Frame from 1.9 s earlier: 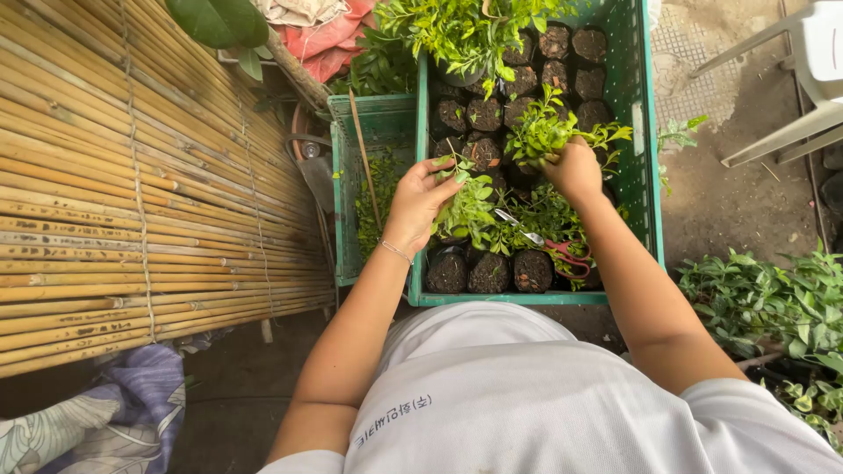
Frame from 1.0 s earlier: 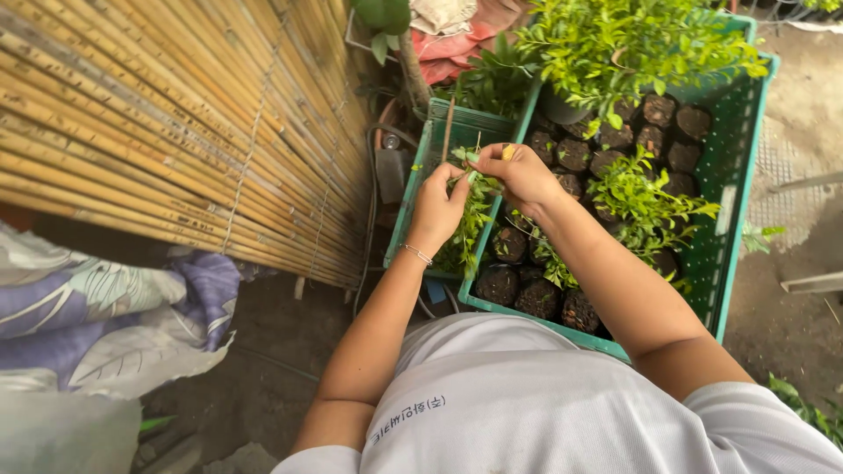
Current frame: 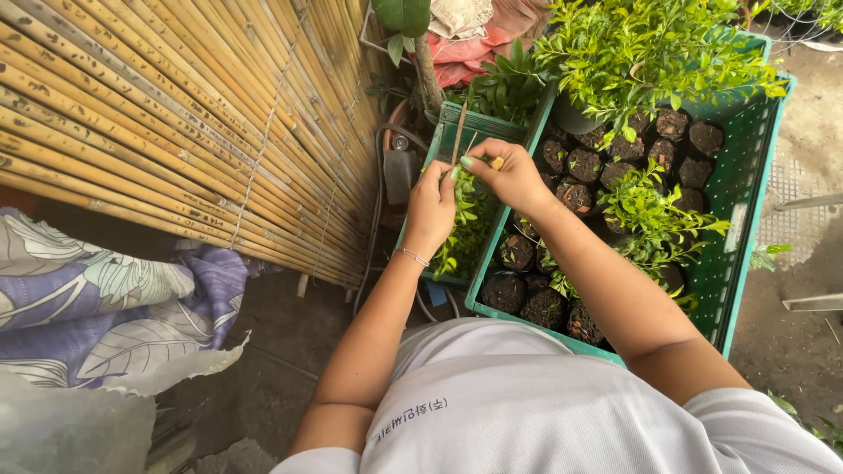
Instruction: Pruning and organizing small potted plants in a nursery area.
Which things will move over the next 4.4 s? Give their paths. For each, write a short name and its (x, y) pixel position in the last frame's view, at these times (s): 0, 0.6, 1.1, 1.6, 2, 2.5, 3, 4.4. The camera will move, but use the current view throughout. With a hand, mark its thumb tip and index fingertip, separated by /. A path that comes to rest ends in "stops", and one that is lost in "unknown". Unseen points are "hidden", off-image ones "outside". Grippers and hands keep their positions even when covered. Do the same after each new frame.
small knife with yellowish handle: (498, 162) (502, 163) (493, 174) (499, 159) (487, 183) (496, 166) (481, 179) (469, 139)
bushy leafy cutting: (461, 217) (443, 206) (460, 193) (448, 198) (447, 200) (455, 205) (468, 247) (448, 226)
right hand: (467, 162)/(465, 164) (494, 167)/(500, 139) (494, 164)/(477, 178) (499, 140)/(491, 158) (488, 164)/(482, 186) (499, 149)/(492, 169) (483, 162)/(476, 186) (470, 130)/(464, 148)

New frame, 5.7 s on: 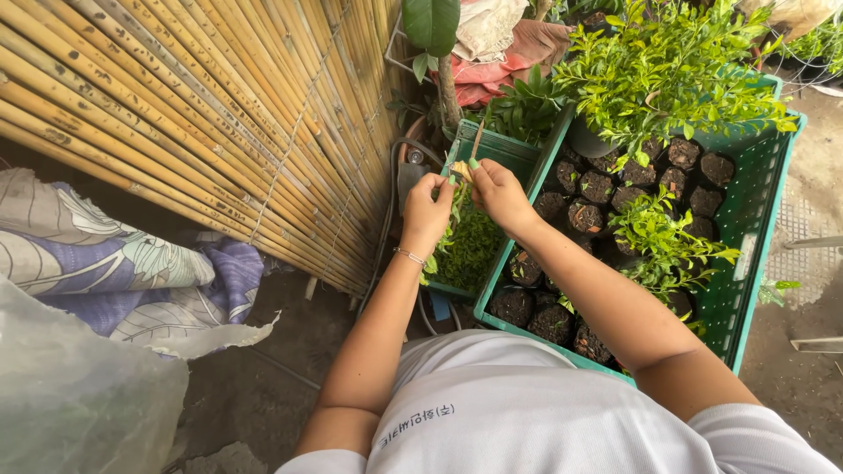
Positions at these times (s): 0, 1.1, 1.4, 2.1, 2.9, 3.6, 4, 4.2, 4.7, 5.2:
small knife with yellowish handle: (464, 172) (660, 308) (628, 334) (729, 353) (684, 338) (689, 340) (663, 314) (627, 312) (699, 263) (667, 227)
red-handled scissors: hidden (618, 316) (617, 324) (658, 310) (626, 293) (622, 301) (605, 292) (592, 296) stops
bushy leafy cutting: (448, 224) (560, 251) (601, 266) (601, 213) (603, 232) (587, 247) (556, 219) (579, 224) (660, 237) (652, 217)
left hand: (451, 182)/(453, 188) (570, 214)/(569, 218) (591, 222)/(595, 228) (548, 198)/(548, 201) (560, 234)/(559, 233) (548, 242)/(547, 244) (534, 201)/(536, 204) (554, 205)/(555, 207) (620, 239)/(624, 232) (552, 238)/(558, 200)
right hand: (472, 165)/(469, 182) (654, 308)/(664, 310) (629, 337)/(639, 340) (688, 358)/(680, 342) (651, 331)/(647, 319) (655, 334)/(650, 331) (640, 324)/(645, 304) (628, 319)/(624, 303) (665, 244)/(667, 235) (657, 231)/(663, 221)

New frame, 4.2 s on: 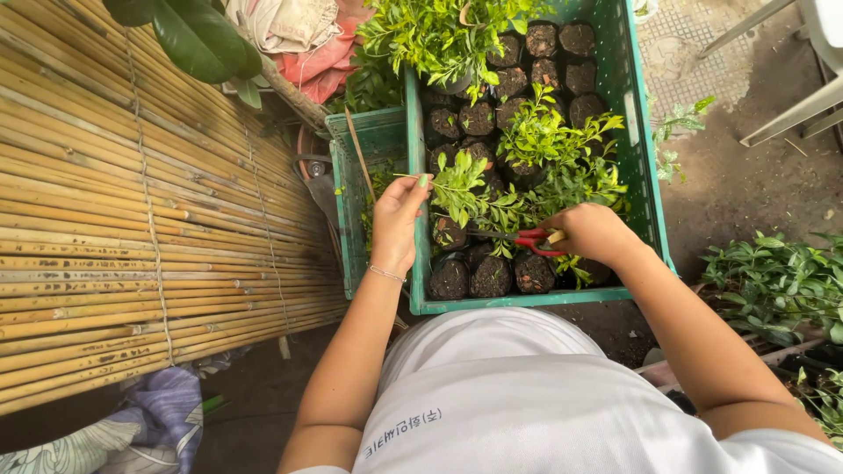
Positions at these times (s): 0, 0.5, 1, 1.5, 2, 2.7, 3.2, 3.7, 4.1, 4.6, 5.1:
small knife with yellowish handle: (555, 238) (584, 169) (551, 137) (540, 152) (532, 157) (488, 176) (431, 177) (379, 131) (362, 184) (374, 166) (346, 203)
bushy leafy cutting: (458, 187) (537, 163) (532, 134) (526, 131) (524, 126) hidden hidden hidden hidden hidden hidden
small leafy cutting: hidden (490, 211) (490, 211) (490, 211) (490, 211) (456, 205) (377, 217) (310, 270) (305, 262) (308, 273) (296, 263)
left hand: (424, 182)/(429, 182) (500, 185)/(502, 174) (452, 205)/(435, 167) (453, 205)/(438, 174) (450, 201)/(436, 172) (437, 195)/(429, 177) (400, 199)/(404, 203) (336, 239)/(347, 248) (326, 236)/(341, 241) (335, 234)/(349, 240) (326, 224)/(331, 225)
right hand: (557, 245)/(548, 230) (545, 166)/(544, 155) (543, 146)/(545, 133) (539, 152)/(535, 146) (534, 162)/(532, 150) (469, 194)/(472, 189) (406, 189)/(402, 189) (349, 140)/(359, 143) (343, 205)/(345, 204) (350, 179)/(350, 174) (347, 198)/(333, 214)

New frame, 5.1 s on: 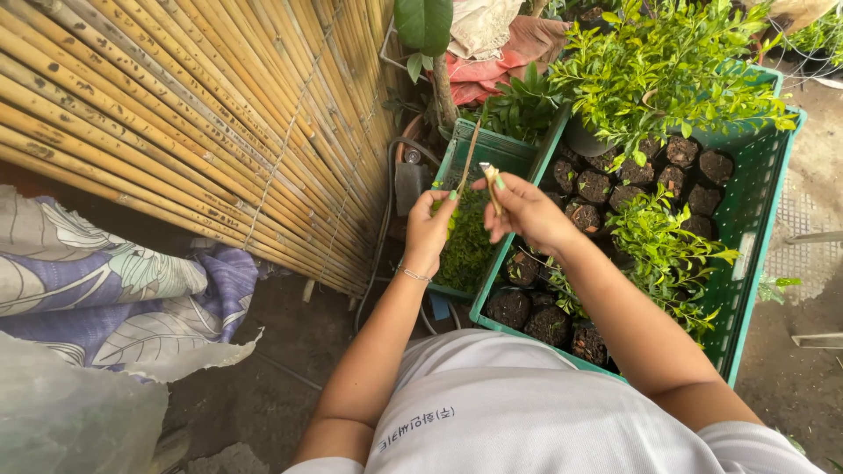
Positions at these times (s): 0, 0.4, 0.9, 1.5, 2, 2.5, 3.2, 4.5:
small knife with yellowish handle: (493, 187) (481, 204) (500, 176) (483, 203) (482, 203) (498, 187) (505, 185) (685, 237)
small leafy cutting: (447, 211) (460, 219) (457, 227) (465, 228) (461, 227) (466, 230) (470, 228) (674, 220)
left hand: (454, 197)/(455, 200) (459, 197)/(463, 199) (457, 205)/(459, 207) (463, 206)/(462, 209) (457, 205)/(459, 207) (463, 207)/(467, 211) (465, 206)/(473, 213) (571, 235)/(568, 225)
right hand: (497, 183)/(476, 190) (486, 196)/(477, 215) (502, 163)/(495, 177) (487, 193)/(483, 212) (487, 192)/(482, 213) (501, 175)/(494, 196) (509, 172)/(500, 191) (660, 217)/(660, 219)

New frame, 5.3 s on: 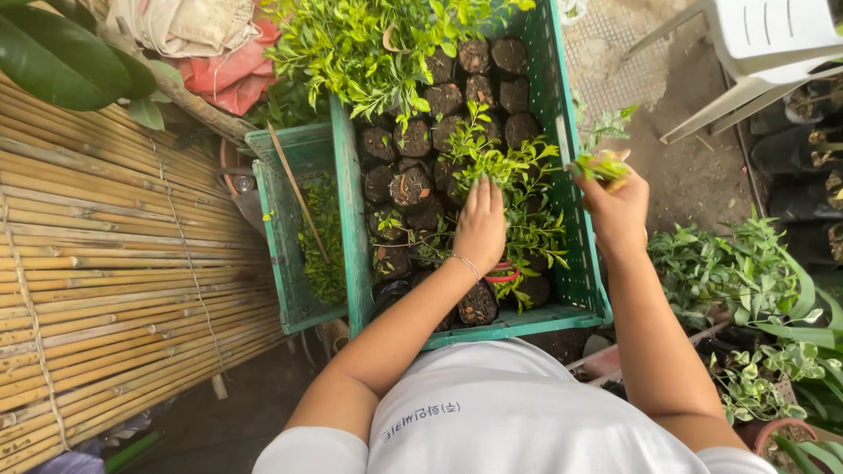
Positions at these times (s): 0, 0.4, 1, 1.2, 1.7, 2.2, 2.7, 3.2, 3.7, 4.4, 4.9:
small knife with yellowish handle: (616, 182) (493, 169) (488, 169) (487, 172) (498, 164) (525, 120) (451, 119) (430, 181) (333, 205) (299, 194) (281, 189)
small leafy cutting: (599, 167) (480, 162) (478, 160) (476, 161) (481, 161) hidden hidden hidden hidden hidden hidden
slender leafy cutting: hidden hidden hidden hidden hidden hidden (442, 136) (379, 193) (301, 238) (266, 257) (270, 299)
left hand: (503, 219)/(492, 182) (497, 230)/(498, 198) (500, 231)/(503, 198) (500, 230)/(502, 203) (502, 231)/(502, 192) (418, 193)/(417, 167) (368, 230)/(366, 203) (371, 203)/(373, 185) (287, 222)/(310, 234) (253, 258)/(274, 265) (254, 286)/(274, 287)
right hand: (579, 171)/(587, 166) (483, 170)/(480, 160) (483, 173)/(482, 160) (484, 173)/(480, 160) (487, 177)/(485, 163) (508, 123)/(508, 114) (454, 135)/(443, 123) (390, 192)/(385, 181) (293, 226)/(295, 226) (253, 246)/(262, 248) (254, 211)/(273, 206)

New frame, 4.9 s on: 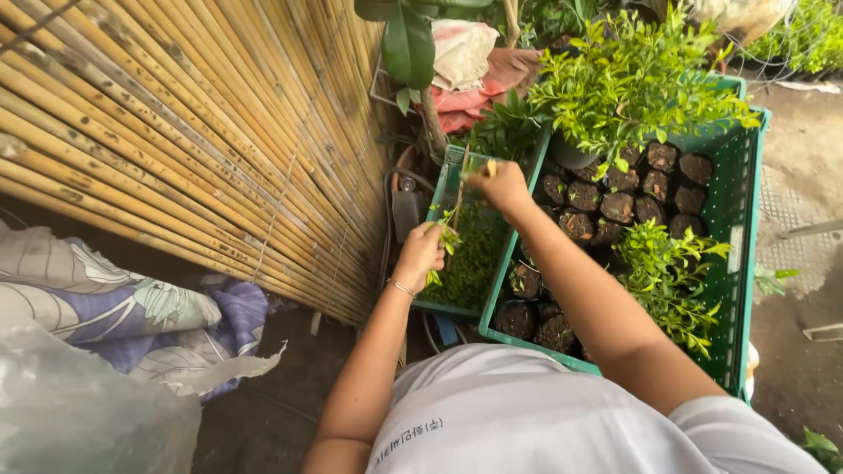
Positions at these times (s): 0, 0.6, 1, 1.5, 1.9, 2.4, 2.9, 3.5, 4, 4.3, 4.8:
small knife with yellowish handle: (491, 169) (502, 208) (505, 185) (525, 184) (533, 189) (544, 170) (525, 207) (491, 208) (493, 199) (486, 209) (493, 201)
slender leafy cutting: (445, 241) (459, 228) (465, 205) (464, 219) (481, 206) (486, 229) (494, 216) (474, 235) (460, 225) (468, 229) (471, 235)
left hand: (440, 226)/(453, 234) (455, 216)/(463, 216) (464, 202)/(466, 207) (461, 211)/(467, 217) (489, 199)/(487, 177) (494, 200)/(501, 185) (499, 196)/(503, 188) (471, 207)/(470, 201) (459, 213)/(458, 205) (463, 213)/(466, 208) (462, 210)/(459, 205)
right hand: (465, 175)/(476, 179) (473, 211)/(469, 210) (473, 182)/(474, 184) (492, 188)/(485, 177) (498, 188)/(496, 187) (537, 182)/(526, 164) (534, 211)/(519, 223) (499, 205)/(492, 219) (501, 197)/(493, 212) (495, 205)/(487, 219) (501, 200)/(490, 214)

